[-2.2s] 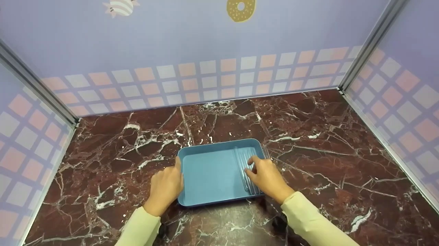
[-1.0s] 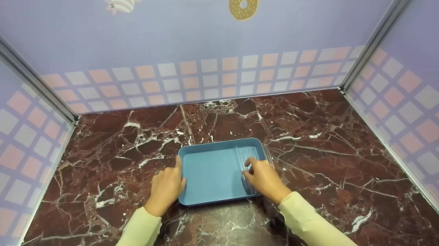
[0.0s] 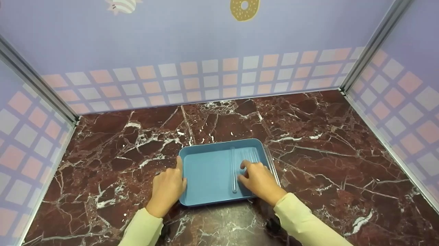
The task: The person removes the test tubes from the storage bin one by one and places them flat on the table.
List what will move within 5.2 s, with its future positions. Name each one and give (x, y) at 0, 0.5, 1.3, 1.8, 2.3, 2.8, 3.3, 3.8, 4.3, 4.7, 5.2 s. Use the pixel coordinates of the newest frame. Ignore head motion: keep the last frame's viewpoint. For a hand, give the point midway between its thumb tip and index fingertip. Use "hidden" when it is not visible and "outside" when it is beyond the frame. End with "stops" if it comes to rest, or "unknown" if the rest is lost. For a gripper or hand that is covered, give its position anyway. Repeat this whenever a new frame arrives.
clear glass test tube: (234, 171) (240, 169) (237, 169) (237, 169) (239, 167) (242, 165) (242, 165) (243, 163) (244, 163) (245, 162) (248, 162)
right hand: (237, 170) (234, 170) (235, 171) (236, 168) (238, 167) (240, 166) (241, 165) (242, 163) (243, 163) (244, 162) (246, 160)

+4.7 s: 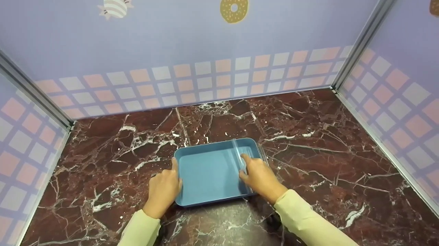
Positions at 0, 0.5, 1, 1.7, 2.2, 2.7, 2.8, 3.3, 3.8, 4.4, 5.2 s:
clear glass test tube: (239, 161) (242, 161) (243, 161) (245, 161) (247, 161) (250, 160) (251, 160) (253, 160) (257, 159) (261, 158) (264, 157)
right hand: (239, 161) (240, 159) (241, 159) (242, 159) (244, 159) (246, 158) (247, 158) (249, 158) (252, 157) (256, 157) (260, 157)

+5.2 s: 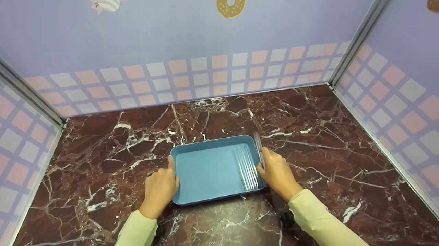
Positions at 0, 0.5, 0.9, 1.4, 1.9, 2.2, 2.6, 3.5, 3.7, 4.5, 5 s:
clear glass test tube: (261, 154) (263, 155) (266, 156) (267, 157) (270, 158) (270, 158) (271, 158) (269, 158) stops
right hand: (258, 154) (260, 154) (262, 155) (263, 155) (266, 156) (266, 157) (267, 158) (266, 160) stops

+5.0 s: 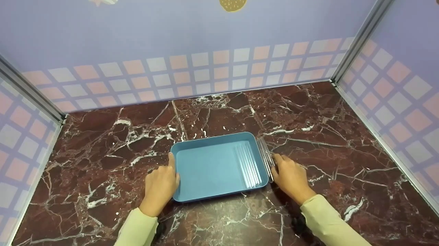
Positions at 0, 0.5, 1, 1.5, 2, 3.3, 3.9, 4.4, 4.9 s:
right hand: (270, 159) (270, 153) (267, 152) (264, 151) (261, 151) (252, 155) (251, 161) (249, 164) (246, 164)

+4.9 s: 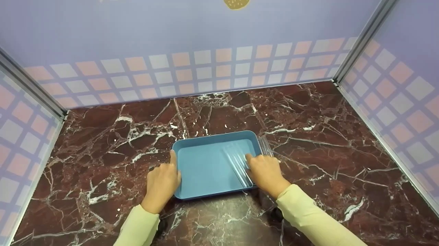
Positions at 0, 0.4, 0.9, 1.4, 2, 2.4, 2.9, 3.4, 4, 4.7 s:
clear glass test tube: (252, 161) (252, 161) (252, 161) (252, 161) (252, 161) (253, 160) (254, 159) (257, 158) (261, 156) (263, 156)
right hand: (247, 163) (247, 163) (247, 161) (248, 160) (249, 157) (251, 157) (253, 157) (256, 155) (260, 153) (261, 152)

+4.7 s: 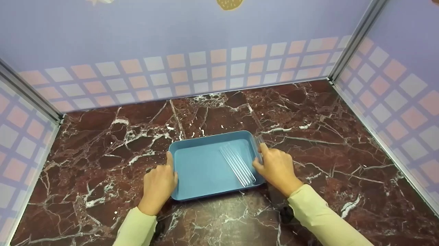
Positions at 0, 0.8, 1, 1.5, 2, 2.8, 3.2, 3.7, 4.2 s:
clear glass test tube: (259, 155) (262, 155) (263, 155) (267, 155) (269, 155) stops
right hand: (257, 152) (261, 151) (262, 151) (265, 151) (265, 152) (268, 150) stops

